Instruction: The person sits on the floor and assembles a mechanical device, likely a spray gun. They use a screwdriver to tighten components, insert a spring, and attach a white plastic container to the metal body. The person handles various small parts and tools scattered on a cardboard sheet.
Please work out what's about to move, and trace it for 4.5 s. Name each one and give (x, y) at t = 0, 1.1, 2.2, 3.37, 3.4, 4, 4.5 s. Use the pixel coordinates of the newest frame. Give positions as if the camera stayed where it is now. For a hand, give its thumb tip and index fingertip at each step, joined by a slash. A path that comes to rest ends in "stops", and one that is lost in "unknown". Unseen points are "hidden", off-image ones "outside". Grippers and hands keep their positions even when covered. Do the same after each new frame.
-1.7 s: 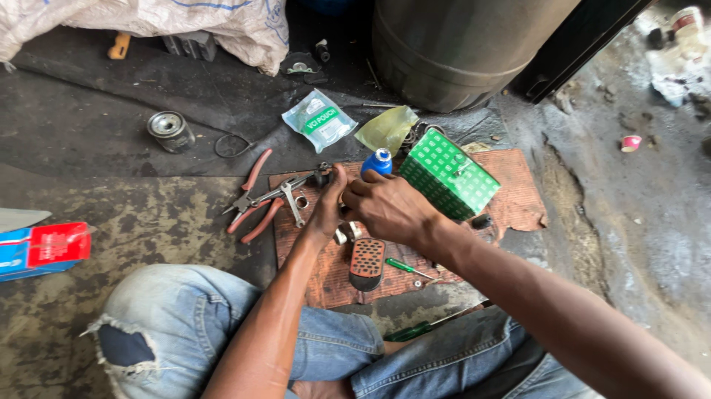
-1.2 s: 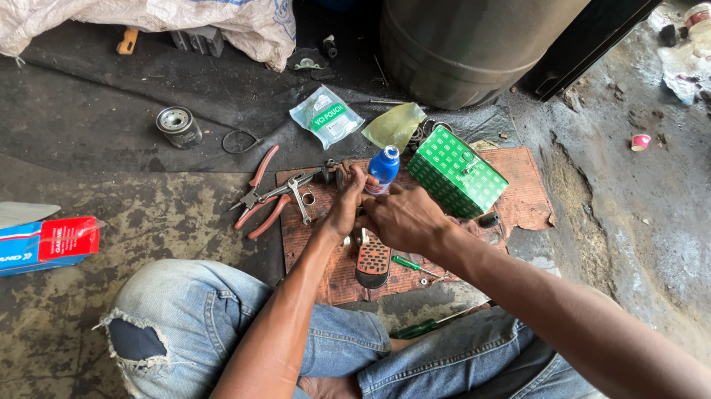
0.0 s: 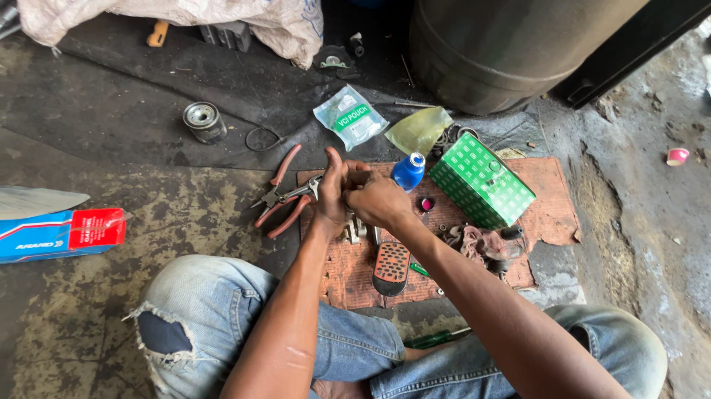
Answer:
silver metal cylinder body: (353, 226) (359, 217) (386, 246) (362, 226) (363, 225) (358, 222) (357, 225)
dirty reddish-brown rag: (485, 245) (496, 258) (422, 221) (491, 277) stops
left hand: (324, 151)/(366, 169) (338, 154)/(365, 171) (414, 190)/(409, 226) (357, 159)/(372, 184) (361, 162)/(374, 187) (363, 165)/(369, 190) (365, 167)/(369, 192)
right hand: (347, 195)/(358, 185) (475, 226)/(472, 221) (422, 211)/(419, 193) (500, 196)/(502, 187) (501, 189)/(505, 180) (467, 194)/(467, 187) (457, 212)/(450, 214)

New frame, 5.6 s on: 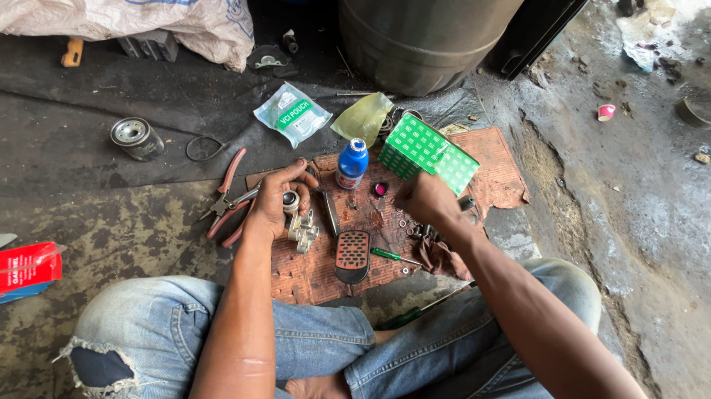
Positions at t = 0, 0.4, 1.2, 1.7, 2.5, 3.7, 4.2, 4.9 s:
green patterned cardboard box: (428, 155) (421, 157) (421, 158) (438, 140) (269, 128) (321, 171) (331, 179) (314, 224)
small green-handled screwdriver: (393, 256) (393, 256) (393, 256) (393, 256) (393, 256) (379, 153) (383, 188) hidden
left hand: (301, 162)/(311, 185) (302, 164)/(313, 185) (298, 175)/(292, 167) (279, 169)/(266, 154) (270, 139)/(269, 127) (314, 173)/(311, 158) (318, 165)/(315, 150) (255, 143)/(321, 170)
right hand: (402, 201)/(399, 199) (422, 170)/(435, 147) (426, 190)/(451, 142) (445, 162)/(474, 131) (408, 234)/(406, 219) (386, 150)/(382, 147) (379, 155)/(367, 156) (336, 224)/(329, 157)

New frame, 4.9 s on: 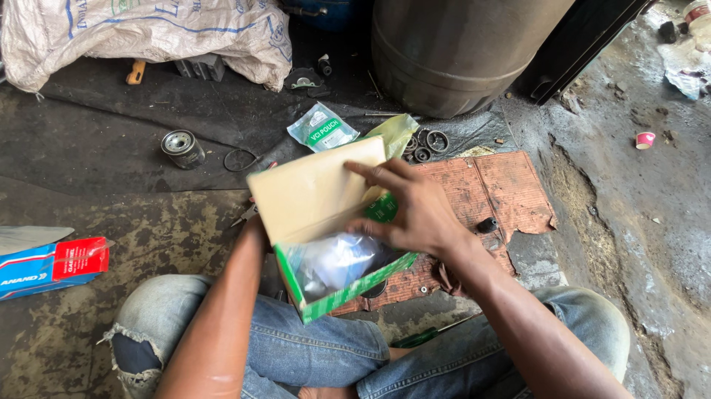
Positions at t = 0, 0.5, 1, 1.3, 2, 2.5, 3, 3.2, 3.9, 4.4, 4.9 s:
green patterned cardboard box: (333, 231) (363, 233) (374, 214) (364, 208) (318, 178) (261, 80) (230, 85) stops
clear plastic bag: (337, 264) (341, 241) (372, 207) (417, 172) (546, 145) (474, 162) (406, 207) (396, 208) (373, 203) stops
white plastic reservoir with black cap: (342, 260) (344, 241) (373, 207) (414, 176) (536, 144) (464, 159) (401, 199) (393, 202) (377, 201) stops
left hand: (285, 155)/(344, 182) (321, 166)/(346, 204) (331, 192)/(332, 202) (333, 205)/(344, 200) (258, 141)/(288, 137) (280, 127)/(305, 133) (386, 215)/(403, 198) (373, 210)/(387, 203) (361, 226)/(360, 192) (355, 216)/(353, 181) (346, 220)/(353, 182)
right hand: (354, 232)/(351, 170) (349, 267)/(344, 224) (392, 207)/(392, 185) (453, 164)/(427, 151) (563, 127)/(524, 113) (499, 134)/(469, 132) (414, 183)/(398, 191) (419, 178)/(418, 170) (430, 196)/(421, 181) (445, 202)/(439, 188) (425, 203)/(437, 173)

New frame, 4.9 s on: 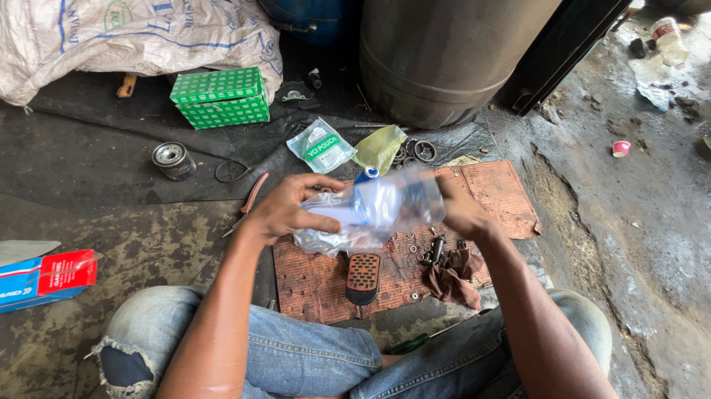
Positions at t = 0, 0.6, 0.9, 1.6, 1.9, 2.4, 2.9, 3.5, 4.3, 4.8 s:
silver metal cylinder body: (292, 214) (292, 214) (292, 214) (292, 214) (270, 220) (215, 213) (448, 155) (405, 183) (346, 190) (328, 197)
clear plastic bag: (367, 211) (222, 59) (208, 82) stops
white plastic reservoir with black cap: (367, 206) (410, 185) (352, 237) (253, 179) (247, 177) (238, 168) (268, 177) (290, 187) (321, 193) (331, 200)
left hand: (336, 230)/(342, 192) (260, 130)/(270, 133) (365, 225)/(373, 214) (250, 148)/(255, 156) (239, 146)/(248, 154) (222, 137)/(238, 140) (252, 143)/(277, 153) (282, 157)/(301, 162) (318, 170)/(310, 159) (345, 186)/(323, 168)
right hand: (414, 212)/(425, 182) (456, 173)/(446, 167) (374, 214)/(385, 189) (342, 242)/(345, 217) (303, 233)/(320, 218) (338, 218)/(340, 206) (479, 161)/(459, 153) (481, 182)/(424, 150) (376, 220)/(370, 180) (370, 215)/(362, 198)

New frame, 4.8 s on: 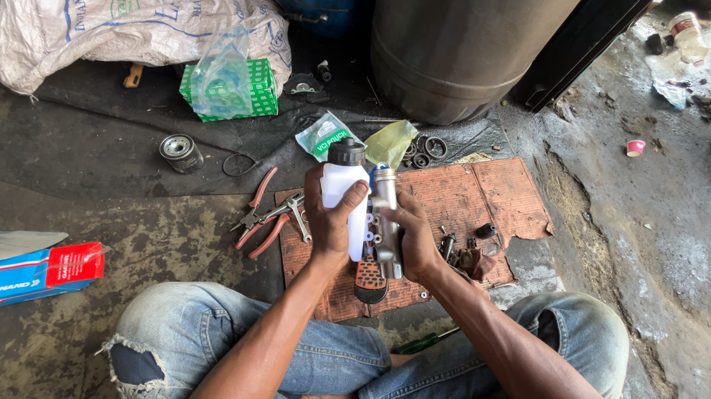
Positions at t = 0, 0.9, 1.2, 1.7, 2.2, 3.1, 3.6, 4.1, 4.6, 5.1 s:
silver metal cylinder body: (386, 224) (381, 227) (384, 234) (393, 249) (382, 241) (380, 224) (252, 165) (228, 173) (317, 202) (325, 201)
white plastic reservoir with black cap: (347, 199) (348, 202) (346, 210) (350, 218) (352, 220) (342, 207) (208, 148) (191, 165) (274, 183) (275, 182)
small green-handled screwdriver: (430, 258) (430, 258) (430, 258) (430, 258) (430, 258) (430, 258) (430, 258) (430, 258) (430, 258) (420, 248)
left hand: (362, 186)/(338, 166) (366, 193)/(355, 182) (350, 203)/(360, 183) (355, 215)/(380, 203) (382, 226)/(390, 220) (366, 204)/(376, 198) (238, 136)/(252, 129) (197, 144)/(229, 141) (264, 171)/(319, 161) (283, 165)/(313, 169)
right hand: (385, 215)/(376, 197) (383, 199)/(376, 199) (381, 208)/(374, 205) (384, 215)/(375, 210) (382, 221)/(377, 205) (380, 203)/(380, 192) (326, 243)/(323, 221) (296, 233)/(307, 221) (441, 190)/(439, 208) (428, 250)/(433, 243)

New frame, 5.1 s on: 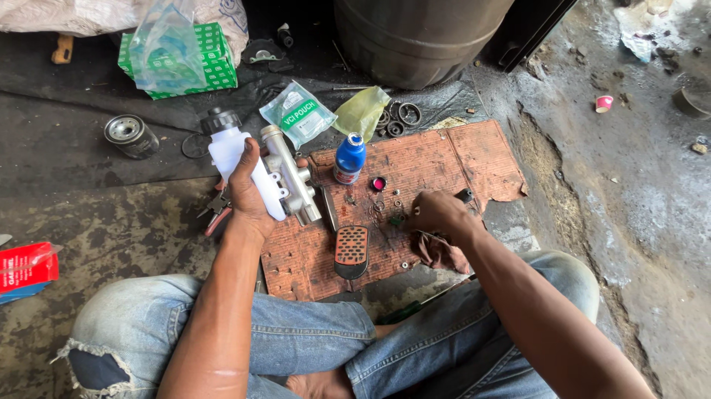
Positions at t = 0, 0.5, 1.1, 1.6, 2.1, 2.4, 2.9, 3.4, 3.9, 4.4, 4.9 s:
silver metal cylinder body: (290, 175) (292, 178) (293, 178) (293, 181) (302, 188) (320, 214) (334, 221) (338, 226) (338, 221) stops
white plastic reservoir with black cap: (241, 163) (244, 166) (247, 164) (246, 167) (255, 170) (274, 183) (301, 187) (309, 190) stops
small green-handled screwdriver: (400, 222) (445, 271) stops
dirty reddish-brown rag: (442, 253) (466, 262) stops
small metal bolt: hidden hidden hidden hidden hidden (409, 162) (385, 175) (382, 176) (378, 185) stops
left hand: (247, 143)/(282, 147) (253, 144)/(282, 146) (260, 144)/(287, 148) (262, 146)/(287, 150) (268, 155)/(306, 163) (258, 183)/(332, 165) (293, 181)/(340, 179) (303, 179)/(342, 181) (300, 174)/(340, 177) (304, 176)/(339, 176) (299, 174)/(333, 170)
right hand: (409, 224)/(413, 217) (445, 223)/(441, 222) (406, 262)/(395, 250) (435, 189)/(433, 192) (420, 193)/(425, 196) (396, 178)/(390, 178) (372, 191)/(371, 196) (366, 191)/(381, 199) (369, 193)/(364, 184) (370, 201)/(367, 186) (371, 199)/(365, 187)

